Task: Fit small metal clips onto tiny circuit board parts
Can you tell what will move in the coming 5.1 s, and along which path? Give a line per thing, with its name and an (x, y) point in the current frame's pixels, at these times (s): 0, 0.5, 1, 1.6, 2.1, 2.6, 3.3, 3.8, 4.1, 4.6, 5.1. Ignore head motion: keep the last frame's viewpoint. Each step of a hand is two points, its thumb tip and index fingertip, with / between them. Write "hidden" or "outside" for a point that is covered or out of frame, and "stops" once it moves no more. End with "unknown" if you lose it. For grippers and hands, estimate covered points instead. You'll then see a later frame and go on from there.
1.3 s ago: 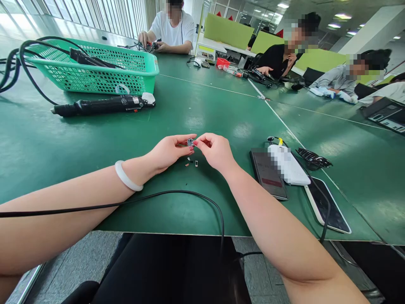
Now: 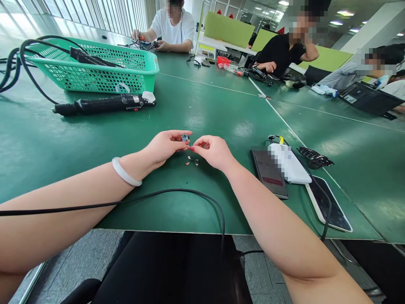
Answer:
tiny circuit board: (185, 139) (188, 143) (190, 141) (185, 140) (187, 140) (190, 142) (191, 145) (187, 139) (187, 140) (191, 146) (190, 151)
small silver metal clip: (189, 158) (192, 144) hidden hidden hidden hidden hidden hidden hidden hidden hidden
small copper-colored clip: (187, 163) (187, 163) (187, 163) (187, 163) (187, 163) (187, 163) (187, 163) (187, 163) (187, 163) (195, 146) hidden
left hand: (190, 146)/(192, 134) (188, 141)/(193, 140) (188, 143)/(193, 138) (183, 139)/(187, 134) (184, 140)/(188, 135) (190, 142)/(189, 139) (193, 144)/(190, 144) (185, 141)/(187, 135) (185, 141)/(187, 135) (191, 145)/(198, 143) (194, 148)/(198, 151)
right hand: (190, 148)/(194, 151) (194, 142)/(194, 146) (194, 139)/(192, 143) (193, 158)/(194, 157) (194, 158)/(196, 159) (200, 141)/(199, 145) (196, 141)/(196, 149) (191, 159)/(193, 156) (189, 161)/(189, 165) (202, 142)/(196, 148) (199, 145)/(192, 153)

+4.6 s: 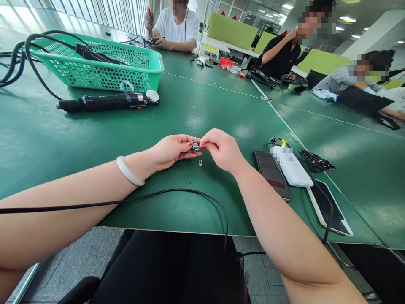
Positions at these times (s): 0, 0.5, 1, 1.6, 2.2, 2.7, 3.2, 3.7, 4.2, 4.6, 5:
rectangular metal clip: (200, 162) (200, 162) (200, 162) (201, 156) (201, 154) (202, 151) (200, 154) (199, 153) (201, 152) (204, 148) (197, 144)
left hand: (196, 145)/(203, 144) (199, 148)/(203, 151) (196, 146)/(201, 144) (189, 143)/(192, 139) (190, 143)/(192, 138) (190, 142)/(192, 138) (189, 143)/(192, 139) (190, 144)/(190, 139) (191, 145)/(192, 139) stops
right hand: (207, 142)/(200, 149) (204, 145)/(197, 153) (199, 148)/(199, 148) (207, 155)/(199, 157) (207, 151)/(202, 155) (204, 145)/(202, 150) (204, 151)/(201, 151) (205, 152)/(203, 156) (206, 153)/(203, 151) (211, 146)/(208, 151) (202, 143)/(198, 147)

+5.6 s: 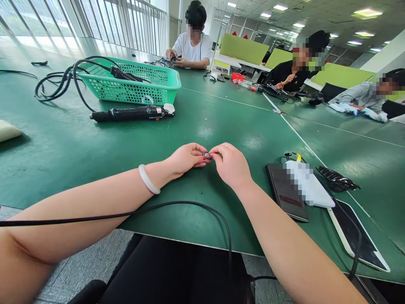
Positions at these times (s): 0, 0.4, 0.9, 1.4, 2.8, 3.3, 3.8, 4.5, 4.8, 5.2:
tiny circuit board: (206, 155) (207, 155) (209, 155) (213, 148) hidden hidden hidden hidden hidden hidden
tiny circuit board: hidden hidden hidden hidden hidden (122, 155) (122, 154) (122, 154) (143, 153) (168, 153)
left hand: (208, 157)/(206, 153) (207, 157)/(206, 152) (207, 161)/(207, 150) (209, 162)/(206, 146) (137, 152)/(142, 147) (113, 152)/(120, 152) (102, 134)/(105, 133) unknown
right hand: (215, 153)/(210, 157) (212, 159)/(209, 155) (214, 157)/(210, 155) (217, 152)/(214, 149) (209, 154)/(209, 147) (211, 154)/(209, 148) (211, 155)/(208, 149) (217, 157)/(211, 152) (216, 156)/(209, 152) (204, 169)/(201, 164)

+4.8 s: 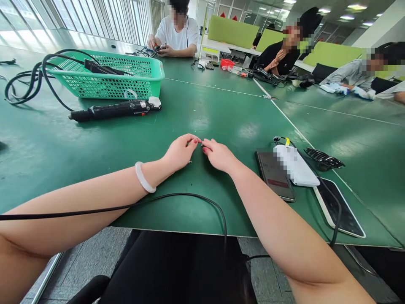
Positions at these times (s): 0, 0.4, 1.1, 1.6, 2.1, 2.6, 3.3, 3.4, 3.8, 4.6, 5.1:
tiny circuit board: (128, 151) (155, 148) (196, 144) (196, 146) (197, 144) (197, 144) (196, 143) (197, 145) (196, 145) (193, 141) (189, 141)
left hand: (196, 139)/(201, 142) (188, 130)/(195, 132) (194, 139)/(201, 138) (198, 146)/(206, 143) (199, 153)/(205, 138) (199, 152)/(204, 138) (200, 150)/(204, 139) (200, 151)/(204, 139) (199, 151)/(206, 140) (195, 143)/(200, 136) (188, 138)/(192, 136)
right hand: (205, 148)/(198, 144) (192, 162)/(190, 157) (200, 141)/(203, 141) (197, 144)/(198, 145) (199, 141)/(200, 145) (200, 140)/(201, 148) (201, 144)/(199, 147) (201, 144)/(199, 148) (202, 144)/(200, 149) (200, 142)/(201, 147) (197, 148)/(195, 152)

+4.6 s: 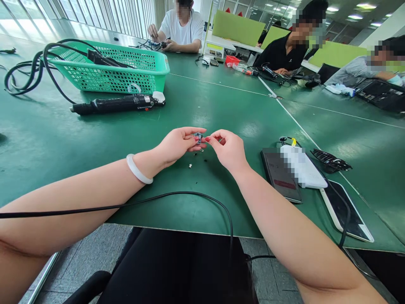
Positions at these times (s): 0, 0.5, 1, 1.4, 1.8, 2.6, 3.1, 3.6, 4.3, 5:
tiny circuit board: (198, 138) (193, 138) (202, 140) (201, 139) (201, 140) (192, 137) (196, 139) (200, 141) (193, 138) (199, 146)
small silver metal clip: (190, 165) (190, 165) (190, 165) (190, 165) (190, 165) (190, 165) (190, 165) (190, 165) (189, 166) (202, 146)
left hand: (201, 139)/(206, 132) (193, 135)/(197, 132) (202, 140)/(202, 136) (201, 142)/(203, 134) (200, 142)/(202, 134) (189, 135)/(193, 132) (194, 142)/(198, 133) (197, 144)/(203, 135) (190, 141)/(196, 132) (200, 151)/(204, 137)
right hand: (206, 139)/(207, 144) (202, 145)/(200, 149) (204, 138)/(205, 142) (205, 139)/(204, 141) (205, 139)/(203, 139) (203, 150)/(201, 151) (206, 148)/(206, 152) (205, 145)/(206, 148) (194, 160)/(193, 160) (205, 145)/(204, 148)

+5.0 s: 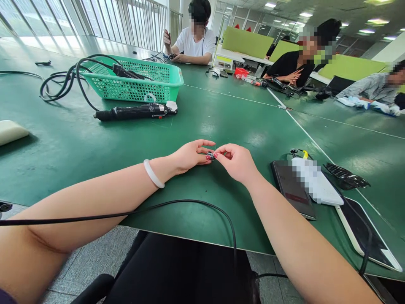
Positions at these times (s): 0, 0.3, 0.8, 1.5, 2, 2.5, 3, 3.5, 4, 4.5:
tiny circuit board: (211, 155) (210, 156) (205, 147) (207, 151) (208, 153) (211, 155) (210, 154) (211, 154) (213, 150) (222, 143)
left hand: (211, 159)/(216, 146) (212, 161)/(217, 147) (203, 151)/(207, 140) (206, 156)/(209, 143) (207, 159)/(211, 145) (210, 159)/(216, 145) (211, 159)/(216, 145) (211, 159)/(215, 145) (210, 158)/(212, 140) (211, 152)/(209, 139)
right hand: (216, 154)/(215, 156) (214, 155)/(214, 158) (212, 159)/(210, 160) (218, 154)/(215, 158) (223, 157)/(220, 160) (218, 152)/(215, 156) (218, 153)/(216, 157) (216, 155)/(214, 152) (217, 153)/(216, 149) (226, 147)/(224, 142)

